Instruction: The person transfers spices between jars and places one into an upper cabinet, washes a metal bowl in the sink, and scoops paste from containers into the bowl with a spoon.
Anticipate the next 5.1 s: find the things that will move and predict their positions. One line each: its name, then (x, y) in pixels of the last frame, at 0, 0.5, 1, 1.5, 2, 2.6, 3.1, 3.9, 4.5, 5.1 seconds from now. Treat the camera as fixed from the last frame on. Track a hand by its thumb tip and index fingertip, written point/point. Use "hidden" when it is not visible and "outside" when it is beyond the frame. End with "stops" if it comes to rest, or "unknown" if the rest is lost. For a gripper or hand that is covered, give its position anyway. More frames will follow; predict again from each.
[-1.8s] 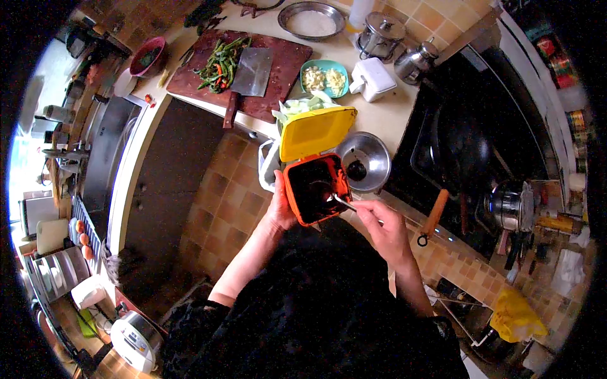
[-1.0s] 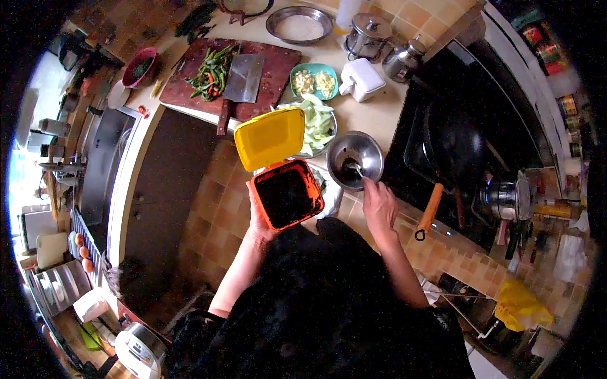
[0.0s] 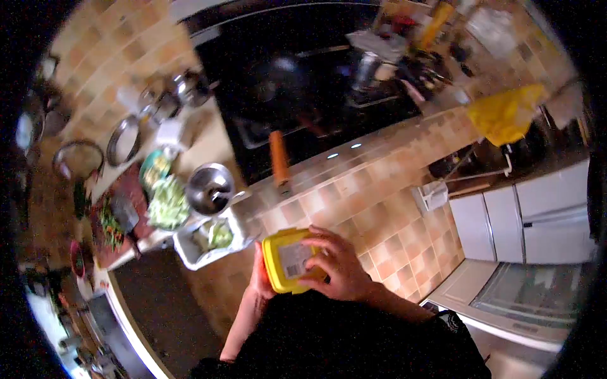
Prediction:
orange paste tub with yellow lid: (292, 261) (406, 230) (447, 170) (430, 42) (392, 34) (385, 30) stops
grey cabinet door: (441, 135) (441, 135) (441, 135) hidden hidden hidden hidden (412, 133) (435, 156) (438, 159)
left hand: (254, 242)/(292, 235) (403, 201)/(409, 199) (421, 148)/(417, 159) (407, 127)/(406, 134) (389, 176)/(389, 167) (412, 147)/(406, 144) (407, 141)/(400, 137) (402, 169)/(396, 167) (423, 153)/(415, 149) (428, 120)/(423, 114)
right hand: (304, 280)/(312, 262) (424, 239)/(414, 218) (464, 173)/(456, 168) (450, 42)/(437, 41) (402, 26)/(392, 29) (392, 26)/(385, 28) (436, 33)/(433, 34) (408, 123)/(410, 121) (466, 168)/(462, 166) (468, 172)/(466, 170)

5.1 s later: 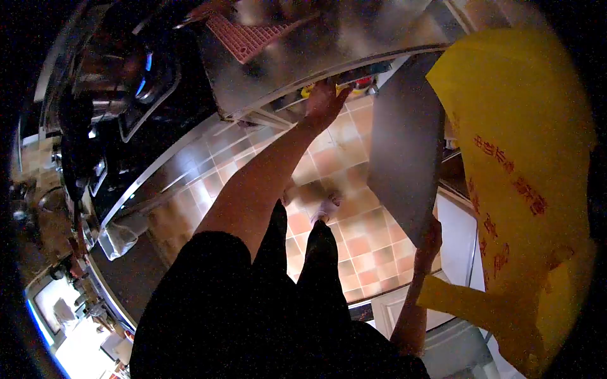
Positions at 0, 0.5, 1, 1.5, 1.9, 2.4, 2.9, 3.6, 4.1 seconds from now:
grey cabinet door: (406, 147) (404, 144) (404, 151) (410, 146) (392, 144) (352, 94) stops
glass jar with black lid and green-yellow label: hidden hidden hidden (377, 83) (301, 247) outside outside outside outside
left hand: (349, 89)/(338, 74) (371, 58)/(364, 45) (374, 66)/(371, 51) (371, 89)/(374, 72) (305, 263)/(292, 224) outside outside outside outside
right hand: (425, 222)/(424, 213) (425, 218)/(425, 212) (421, 219)/(418, 215) (432, 213)/(433, 205) (395, 218)/(396, 205) (247, 360)/(238, 337) outside outside outside

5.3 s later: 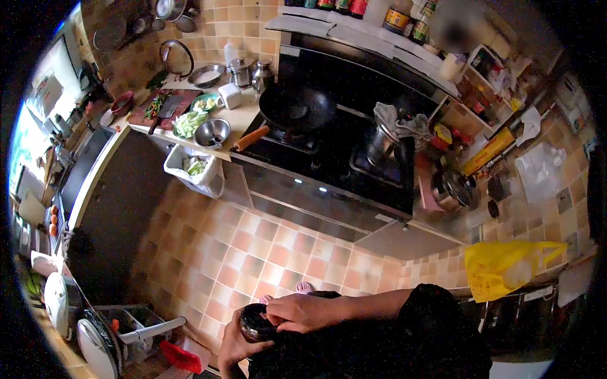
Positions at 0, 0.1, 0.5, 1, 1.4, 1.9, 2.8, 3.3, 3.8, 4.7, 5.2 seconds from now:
glass jar with black lid and green-yellow label: (257, 323) (260, 323) (272, 329) (266, 334) (256, 334) (251, 329) (255, 327) (251, 319) (256, 318) (292, 326) (185, 305)
left hand: (274, 343)/(253, 309) (276, 343)/(255, 309) (285, 350)/(266, 312) (282, 351)/(257, 319) (274, 347)/(245, 320) (270, 341)/(242, 316) (270, 343)/(246, 314) (264, 330)/(238, 309) (277, 338)/(251, 312) (308, 339)/(269, 309) (202, 312)/(174, 300)
right hand: (283, 332)/(276, 321) (285, 333)/(280, 322) (299, 339)/(295, 331) (290, 341)/(288, 336) (280, 340)/(276, 330) (275, 335)/(273, 328) (279, 337)/(283, 331) (249, 333)/(260, 337) (263, 351)/(261, 341) (280, 289)/(281, 285) (187, 327)/(183, 326)

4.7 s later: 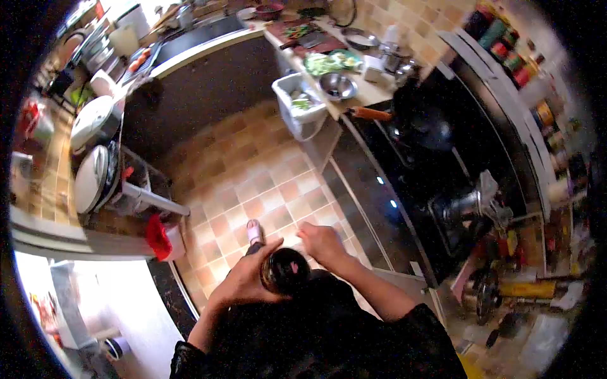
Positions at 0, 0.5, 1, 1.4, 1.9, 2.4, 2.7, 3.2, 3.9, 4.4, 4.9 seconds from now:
glass jar with black lid and green-yellow label: (284, 272) (207, 182) (195, 153) (190, 124) (192, 122) (181, 140) (184, 146) (182, 140) (159, 144) (158, 146) (175, 133)
clear plastic seal wrapper: hidden (194, 196) (245, 112) (305, 94) hidden hidden hidden hidden hidden hidden hidden
left hand: (285, 295)/(279, 240) (215, 199)/(201, 170) (197, 166)/(193, 141) (199, 127)/(190, 120) (200, 123)/(188, 121) (196, 148)/(182, 142) (201, 156)/(191, 151) (192, 152)/(194, 138) (144, 138)/(178, 132) (144, 142)/(173, 130) (174, 132)/(186, 127)
right hand: (300, 235)/(303, 233) (194, 194)/(191, 191) (248, 107)/(253, 106) (303, 98)/(306, 105) (260, 93)/(263, 101) (169, 136)/(178, 129) (170, 143)/(175, 134) (171, 138)/(175, 129) (169, 118)/(156, 115) (178, 122)/(172, 119) (178, 109)/(180, 110)

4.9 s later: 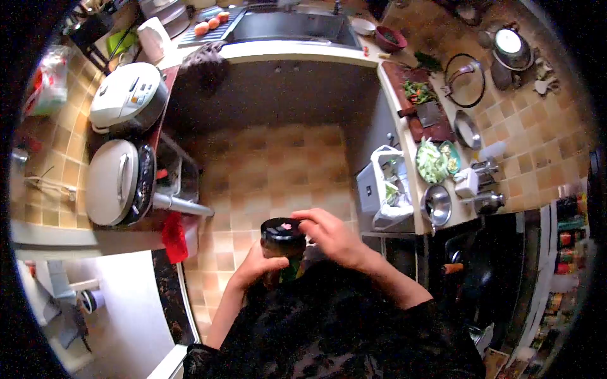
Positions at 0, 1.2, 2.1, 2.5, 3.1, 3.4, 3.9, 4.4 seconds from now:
glass jar with black lid and green-yellow label: (283, 248) (263, 208) (297, 86) (265, 37) (275, 21) (293, 15) stops
left hand: (289, 262)/(293, 234) (259, 212)/(276, 198) (295, 77)/(304, 88) (265, 29)/(272, 41) (268, 13)/(277, 25) (288, 8)/(295, 19) (294, 7)/(299, 19) (290, 7)/(293, 19)
right hand: (303, 230)/(297, 216) (292, 183)/(288, 176) (333, 88)/(332, 88) (305, 45)/(306, 46) (305, 23)/(306, 24) (320, 21)/(320, 22) outside outside

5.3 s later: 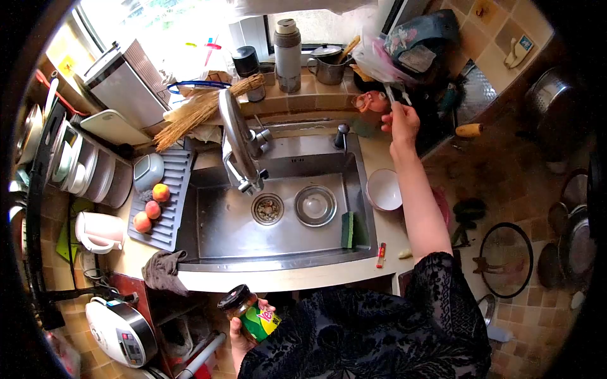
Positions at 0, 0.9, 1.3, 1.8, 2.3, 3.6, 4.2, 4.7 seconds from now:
glass jar with black lid and green-yellow label: (250, 314) (234, 316) (228, 325) (224, 326) (227, 324) (233, 323) (230, 324) (218, 308)
slim flat metal tool: (391, 98) (287, 314) (253, 319) (234, 308) (230, 307) (240, 318) (246, 315) (372, 178)
left hand: (234, 321)/(256, 298) (218, 317)/(244, 298) (207, 320)/(236, 303) (203, 322)/(234, 307) (210, 324)/(238, 306) (226, 330)/(241, 306) (227, 333)/(238, 306) (219, 329)/(222, 289)
right hand: (395, 103)/(393, 107) (280, 290)/(283, 292) (259, 318)/(257, 314) (239, 311)/(244, 311) (235, 310)/(239, 311) (242, 314)/(245, 316) (244, 314)/(248, 316) (367, 178)/(372, 165)

